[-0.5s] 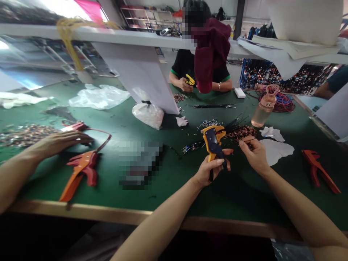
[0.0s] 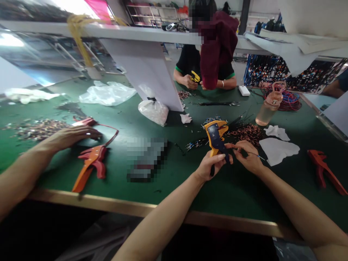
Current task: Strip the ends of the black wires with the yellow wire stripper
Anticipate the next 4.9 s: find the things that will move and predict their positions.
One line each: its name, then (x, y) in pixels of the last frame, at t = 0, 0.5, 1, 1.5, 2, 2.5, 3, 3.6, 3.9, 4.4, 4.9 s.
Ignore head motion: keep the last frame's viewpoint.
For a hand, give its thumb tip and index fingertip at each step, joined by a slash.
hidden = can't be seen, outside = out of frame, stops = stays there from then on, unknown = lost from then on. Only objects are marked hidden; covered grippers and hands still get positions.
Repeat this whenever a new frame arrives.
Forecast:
yellow and blue wire stripper: (216, 137) (227, 144) (224, 141) (219, 140) (227, 147) (230, 147) (238, 151) (233, 154) (235, 156) (232, 153) (237, 158)
black wire with blue tip: (251, 153) (246, 161) (232, 170) (239, 159) (254, 166) (264, 164) (266, 165) (264, 167) (264, 167) (273, 161) (271, 159)
left hand: (224, 156)/(231, 148) (231, 165)/(238, 159) (229, 162)/(234, 155) (226, 158)/(233, 151) (231, 167)/(239, 157) (236, 168)/(240, 156) (241, 167)/(245, 164) (244, 170)/(240, 169) (244, 169)/(237, 174) (236, 173)/(242, 168) (238, 180)/(246, 176)
right hand: (234, 150)/(233, 150) (234, 148)/(236, 154) (249, 136)/(247, 140) (235, 164)/(236, 154) (246, 158)/(243, 163) (254, 155)/(253, 161) (256, 157)/(254, 166) (252, 159)/(252, 167) (252, 159)/(252, 168) (257, 155)/(257, 160) (255, 154)/(256, 159)

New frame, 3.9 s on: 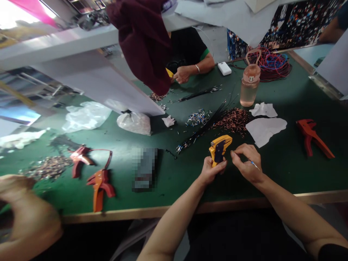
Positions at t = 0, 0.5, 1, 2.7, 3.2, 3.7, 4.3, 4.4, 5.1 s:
yellow and blue wire stripper: (219, 150) (214, 148) (219, 153) (204, 145) (216, 149) (210, 147) (212, 148) (213, 148) (207, 146)
black wire with blue tip: (245, 156) (254, 148) (252, 146) (227, 168) (229, 160) (234, 154) (231, 155) (230, 155) (238, 145)
left hand: (228, 162)/(225, 165) (219, 168)/(228, 159) (221, 175)/(232, 166) (210, 161)/(220, 152) (218, 168)/(227, 161) (216, 164)/(223, 157) (219, 167)/(225, 159) (219, 168)/(225, 159) (218, 161)/(217, 152)
right hand: (233, 151)/(234, 159) (238, 146)/(239, 151) (236, 145)/(238, 149) (230, 148)/(227, 147) (229, 151)/(230, 155) (232, 144)/(232, 149) (227, 151)/(230, 154) (227, 151)/(230, 155) (235, 143)/(238, 148)

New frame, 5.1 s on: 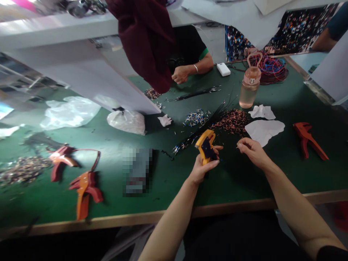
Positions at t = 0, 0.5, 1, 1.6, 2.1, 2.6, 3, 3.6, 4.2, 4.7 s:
yellow and blue wire stripper: (207, 147) (218, 155) (213, 153) (195, 144) (193, 144) (197, 146) (199, 147) (214, 149) (217, 151) (218, 151)
black wire with blue tip: (239, 146) (232, 152) (234, 150) (228, 160) (226, 159) (229, 156) (234, 154) (242, 150) stops
left hand: (218, 163)/(217, 153) (226, 175)/(227, 165) (222, 172)/(224, 162) (202, 155)/(211, 150) (203, 153)/(211, 148) (209, 156)/(215, 151) (211, 157)/(218, 151) (225, 171)/(229, 155) (227, 171)/(228, 163) (228, 166)/(222, 168)
right hand: (236, 145)/(238, 149) (229, 153)/(233, 158) (231, 149)/(233, 154) (223, 162)/(219, 156) (226, 159)/(223, 157) (227, 157)/(226, 154) (226, 156)/(222, 154) (235, 151)/(232, 156) (231, 155)/(230, 162) (232, 154)/(232, 161)

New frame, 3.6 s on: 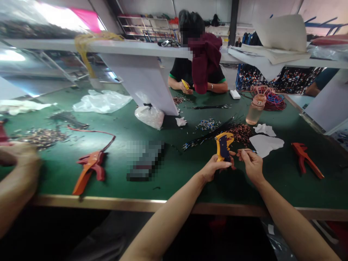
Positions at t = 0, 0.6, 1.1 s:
left hand: (231, 165)/(235, 155) (233, 165)/(234, 161) (234, 162)/(227, 165)

